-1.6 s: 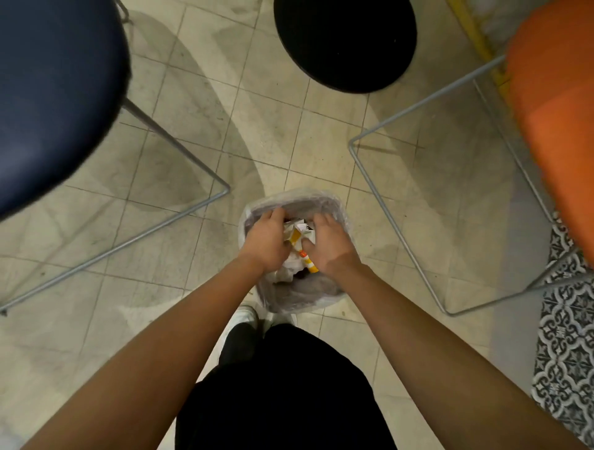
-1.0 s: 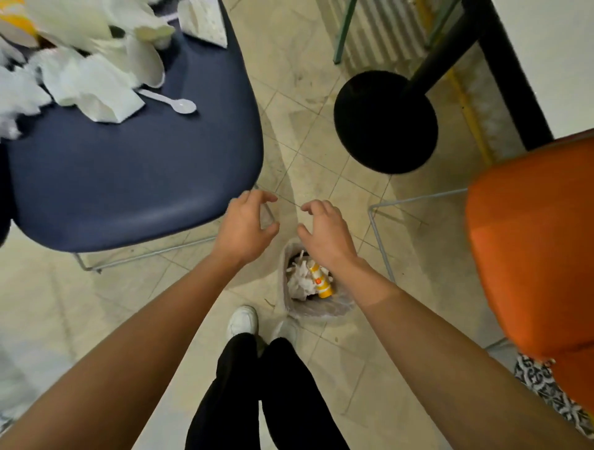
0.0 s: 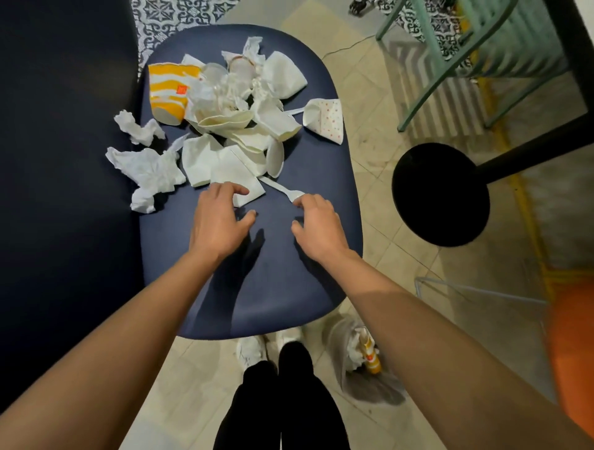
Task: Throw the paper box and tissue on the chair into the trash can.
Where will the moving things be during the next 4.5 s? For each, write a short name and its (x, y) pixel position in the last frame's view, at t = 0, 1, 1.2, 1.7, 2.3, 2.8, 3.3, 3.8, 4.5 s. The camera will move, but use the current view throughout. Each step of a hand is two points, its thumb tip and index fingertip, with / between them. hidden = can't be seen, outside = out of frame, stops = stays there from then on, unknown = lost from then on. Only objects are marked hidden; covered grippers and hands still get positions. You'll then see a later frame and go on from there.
flattened white paper cup: (238, 178) (237, 187) (242, 186) (243, 172) (244, 167) (267, 188) (347, 264) (398, 344) (364, 355)
white plastic spoon: (284, 189) (280, 188) (297, 180) hidden hidden hidden hidden (425, 347) (377, 346)
flattened white paper cup: (277, 121) (277, 121) (277, 121) (276, 122) (276, 118) (317, 157) (384, 264) (415, 356) (375, 360)
left hand: (252, 208)/(244, 188) (229, 189)/(223, 166) (239, 185)/(234, 173) (240, 165)/(236, 153) (243, 160)/(237, 149) (264, 180)/(253, 161) (345, 257)/(340, 237) (393, 346)/(392, 326) (363, 350)/(369, 335)
right hand: (297, 217)/(296, 199) (291, 203)/(288, 195) (300, 196)/(302, 194) (272, 137)/(288, 121) (291, 125)/(294, 117) (324, 164)/(336, 158) (393, 263)/(404, 263) (423, 351)/(429, 354) (377, 353)/(384, 345)

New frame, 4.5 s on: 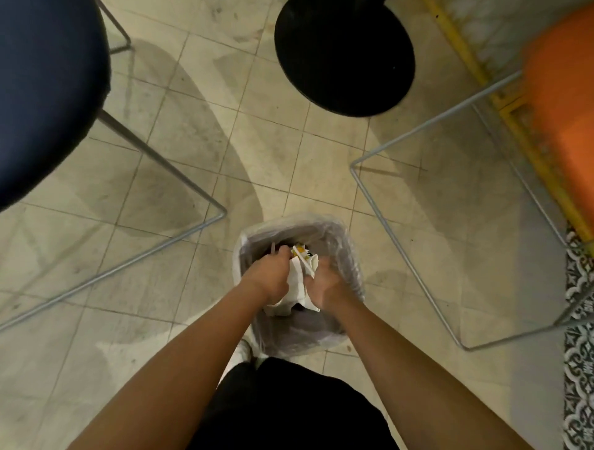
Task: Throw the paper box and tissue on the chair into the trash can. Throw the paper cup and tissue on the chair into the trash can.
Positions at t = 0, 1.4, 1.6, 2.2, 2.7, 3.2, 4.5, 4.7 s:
flattened white paper cup: (288, 283) (274, 288) stops
white plastic spoon: (304, 263) (318, 290) stops
left hand: (280, 276)/(286, 253) (25, 146)/(31, 90) outside outside outside outside outside outside
right hand: (306, 272)/(318, 258) (157, 159)/(167, 125) (4, 70)/(29, 37) outside outside outside outside outside

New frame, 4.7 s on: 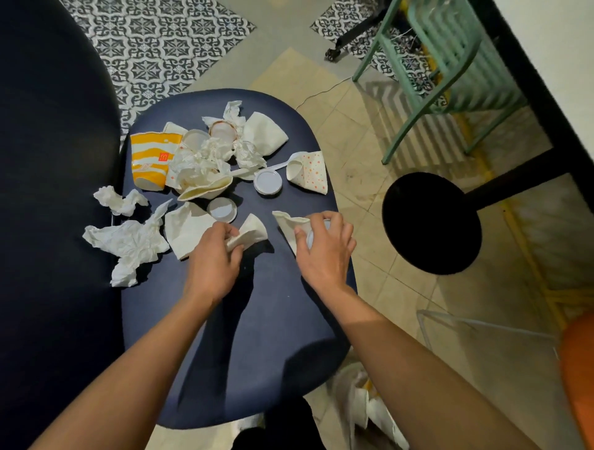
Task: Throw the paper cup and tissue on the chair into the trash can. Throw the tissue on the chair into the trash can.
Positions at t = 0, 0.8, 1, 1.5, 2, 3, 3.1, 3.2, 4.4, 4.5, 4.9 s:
large round translucent lid: (316, 233) (439, 357) (456, 398) hidden hidden hidden hidden hidden hidden hidden hidden
flattened white paper cup: (247, 233) (382, 327) (411, 371) (391, 410) (373, 390) (364, 407) (364, 407) (364, 407) (364, 407) (364, 407) hidden
crushed white paper cup: (291, 228) (425, 353) (449, 400) (428, 439) (395, 413) (396, 419) (396, 419) (396, 419) (396, 419) (396, 419) hidden
left hand: (239, 242)/(236, 233) (381, 334)/(373, 320) (412, 381)/(404, 365) (388, 419)/(383, 395) (373, 415)/(368, 384) (384, 410)/(384, 389) (386, 412)/(386, 393) (388, 415)/(388, 396) (270, 323)/(257, 291) (251, 314)/(237, 283) (184, 278)/(162, 250)
right hand: (299, 229)/(305, 223) (432, 351)/(436, 345) (454, 394)/(457, 386) (432, 427)/(436, 418) (396, 397)/(396, 394) (397, 403)/(400, 386) (402, 407)/(402, 390) (405, 412)/(405, 394) (317, 308)/(319, 291) (304, 301)/(307, 284) (243, 277)/(248, 256)

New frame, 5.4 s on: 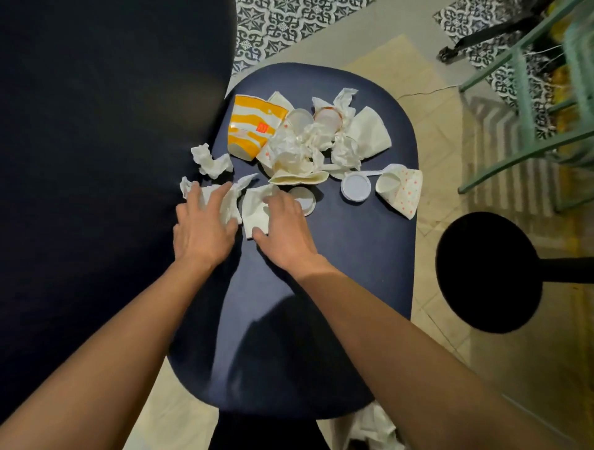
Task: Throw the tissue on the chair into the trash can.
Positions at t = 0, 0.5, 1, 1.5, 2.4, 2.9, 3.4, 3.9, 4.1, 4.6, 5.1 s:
large crumpled white tissue: (215, 199) (222, 203) (215, 194) (208, 204) (276, 271) (338, 360) outside (382, 449) (375, 433) (354, 407) hidden
small crumpled white tissue: (212, 162) (212, 162) (210, 154) (216, 170) (284, 248) (357, 333) (441, 444) (391, 441) (382, 424) (357, 400) hidden
flattened white paper cup: (259, 210) (254, 222) (254, 228) (251, 231) (311, 273) (381, 354) outside outside outside (374, 422) (379, 439)
left hand: (233, 216)/(226, 181) (230, 214)/(220, 209) (219, 192)/(222, 167) (215, 195)/(217, 174) (291, 260)/(275, 258) (363, 389)/(353, 336) outside/(438, 442) outside/(384, 438) outside/(370, 427) (363, 423)/(357, 409) outside/(378, 415)
right hand: (255, 227)/(265, 196) (244, 222)/(272, 197) (253, 228)/(267, 200) (253, 227)/(265, 203) (322, 268)/(323, 248) (398, 358)/(402, 335) outside outside outside (368, 448)/(375, 424) outside/(391, 442)

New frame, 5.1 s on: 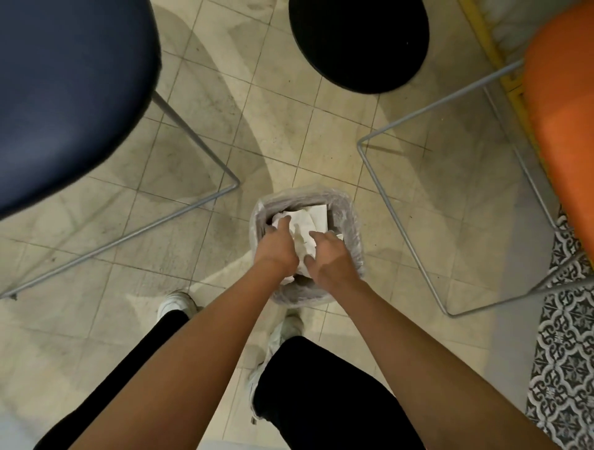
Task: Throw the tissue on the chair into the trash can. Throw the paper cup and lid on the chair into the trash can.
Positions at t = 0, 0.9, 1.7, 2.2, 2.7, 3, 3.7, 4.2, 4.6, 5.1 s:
small lidded plastic sauce cup: outside outside outside outside outside outside outside outside outside (268, 200)
polka-dot paper cup: outside outside outside outside outside outside outside outside outside (324, 190)
left hand: (288, 255)/(284, 214) outside outside outside outside outside outside outside outside (281, 200)/(274, 178)
right hand: (307, 254)/(312, 230) (44, 2)/outside outside outside outside outside outside outside outside (318, 208)/(339, 185)

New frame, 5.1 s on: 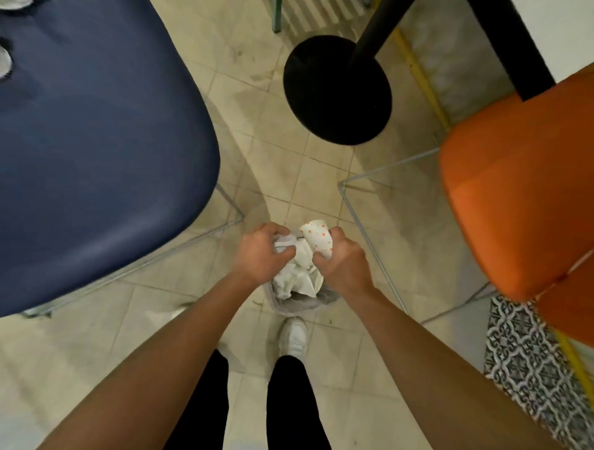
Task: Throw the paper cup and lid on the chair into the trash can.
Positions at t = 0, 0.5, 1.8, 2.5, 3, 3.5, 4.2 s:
small lidded plastic sauce cup: (284, 244) (298, 284) hidden hidden hidden hidden hidden
polka-dot paper cup: (317, 237) (315, 269) (299, 278) (299, 278) (299, 278) hidden hidden
small clear plastic sauce cup: (3, 61) (3, 61) (3, 61) (3, 61) (3, 61) (3, 61) outside
white plastic spoon: outside outside outside outside outside outside (47, 0)
left hand: (294, 246)/(288, 231) (301, 285)/(295, 274) (267, 262)/(268, 244) (87, 151)/(83, 128) (5, 65)/outside outside (4, 67)/outside
right hand: (315, 250)/(327, 235) (320, 280)/(321, 261) (283, 253)/(286, 235) (120, 130)/(130, 110) (66, 48)/(76, 36) (53, 3)/outside (67, 5)/(60, 3)

